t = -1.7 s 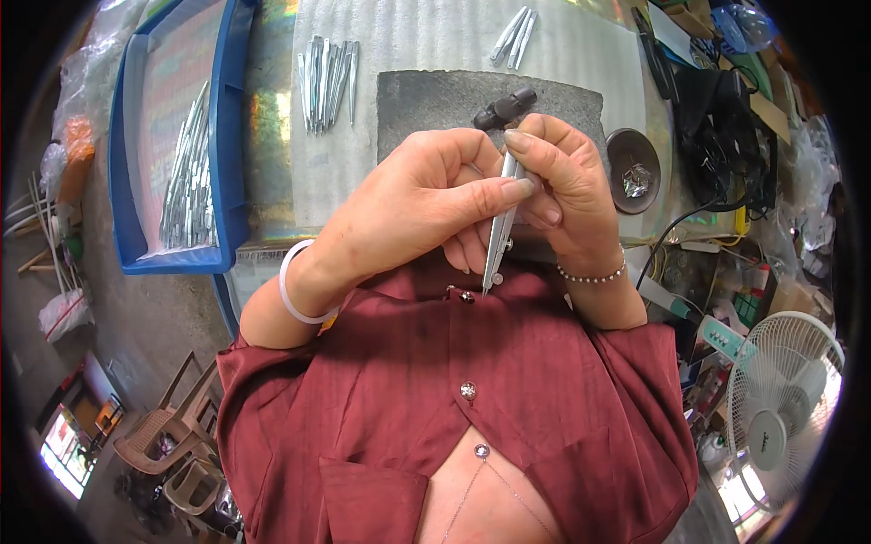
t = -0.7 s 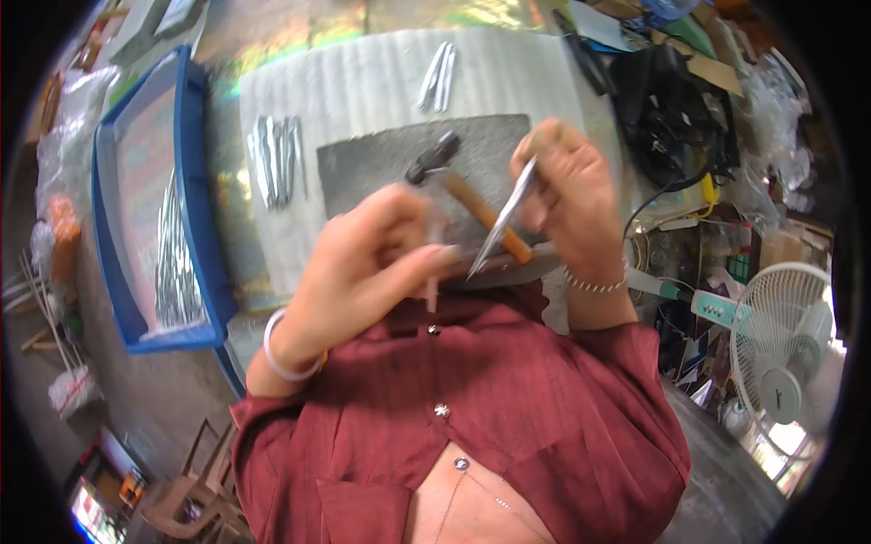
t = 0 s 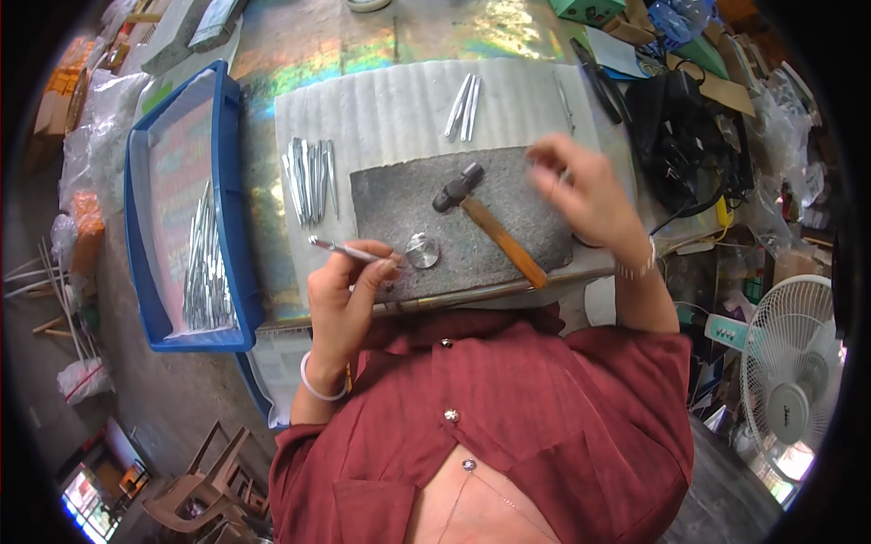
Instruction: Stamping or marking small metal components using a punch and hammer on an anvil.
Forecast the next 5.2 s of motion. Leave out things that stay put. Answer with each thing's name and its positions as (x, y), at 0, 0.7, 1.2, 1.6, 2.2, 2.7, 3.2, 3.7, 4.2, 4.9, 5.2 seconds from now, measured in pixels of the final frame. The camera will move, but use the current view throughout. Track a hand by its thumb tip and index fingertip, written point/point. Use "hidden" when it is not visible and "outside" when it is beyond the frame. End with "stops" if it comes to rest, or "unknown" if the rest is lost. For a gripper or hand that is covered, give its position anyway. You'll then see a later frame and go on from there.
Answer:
ball-peen hammer with wooden handle: (487, 222) (486, 217) (489, 255) (438, 306) (507, 320) (494, 319) (539, 345) (525, 219) (500, 198) stops
flat tapered silver metal piece: (354, 253) (386, 252) (417, 272) (428, 270) (440, 267) (431, 263) (433, 269) (348, 248) (333, 233) (398, 251) (442, 258)
pointed silver metal piece with screws: (565, 105) (565, 105) (565, 105) (565, 105) (565, 105) (565, 105) (565, 105) (565, 105) (565, 105) (548, 173) (464, 272)
left hand: (385, 265)/(386, 254) (407, 257)/(409, 249) (413, 266)/(420, 255) (435, 277)/(437, 259) (422, 265)/(434, 257) (423, 266)/(434, 258) (416, 265)/(432, 258) (397, 263)/(406, 258) (364, 245)/(356, 207) (399, 262)/(413, 231) (437, 273)/(440, 255)
right hand: (538, 179)/(538, 158) (510, 255)/(506, 209) (484, 274)/(478, 245) (450, 308)/(441, 294) (534, 336)/(509, 287) (524, 335)/(505, 285) (543, 347)/(527, 303) (540, 259)/(534, 203) (548, 156)/(553, 130) (548, 162)/(542, 159) (470, 264)/(467, 249)

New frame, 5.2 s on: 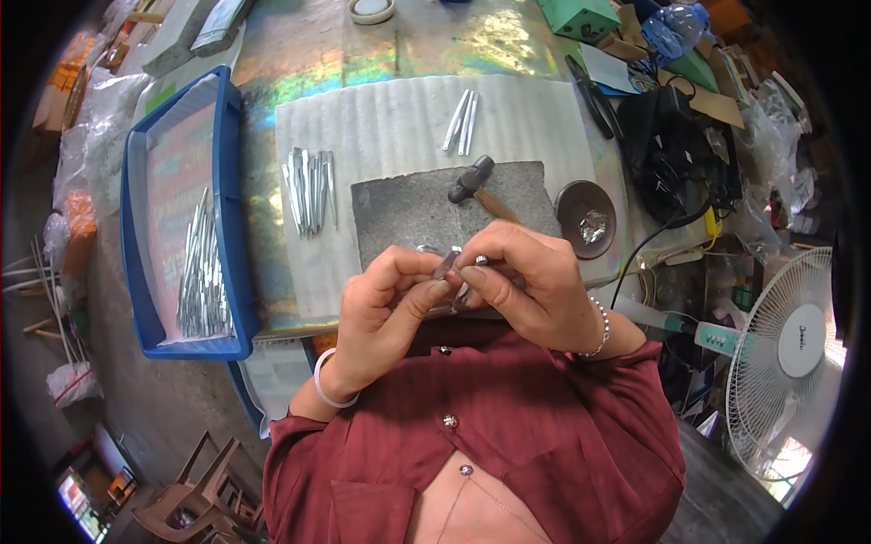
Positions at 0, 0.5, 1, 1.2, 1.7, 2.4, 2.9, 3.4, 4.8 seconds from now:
ball-peen hammer with wooden handle: (495, 207) (495, 207) (495, 207) (495, 207) (495, 207) (495, 207) (495, 207) (495, 207) (483, 255)
flat tapered silver metal piece: (442, 269) (446, 286) (450, 303) (450, 305) (461, 312) (470, 320) (362, 254) (375, 294) (368, 257)
pointed silver metal piece with screws: (467, 283) (466, 269) (456, 298) (460, 296) (474, 302) (481, 313) (563, 136) (535, 113) (535, 113)
left hand: (438, 284)/(441, 267) (449, 297)/(450, 284) (459, 272)/(443, 281) (465, 263)/(451, 271) (490, 276)/(469, 281) (494, 284)/(479, 295) (386, 266)/(369, 251) (395, 285)/(391, 275) (404, 260)/(407, 258)
right hand: (470, 276)/(468, 261) (458, 282)/(464, 269) (458, 233)/(471, 246) (462, 224)/(475, 241) (490, 232)/(498, 249) (506, 245)/(509, 262) (573, 90)/(567, 102) (514, 176)/(520, 146) (474, 277)/(471, 241)

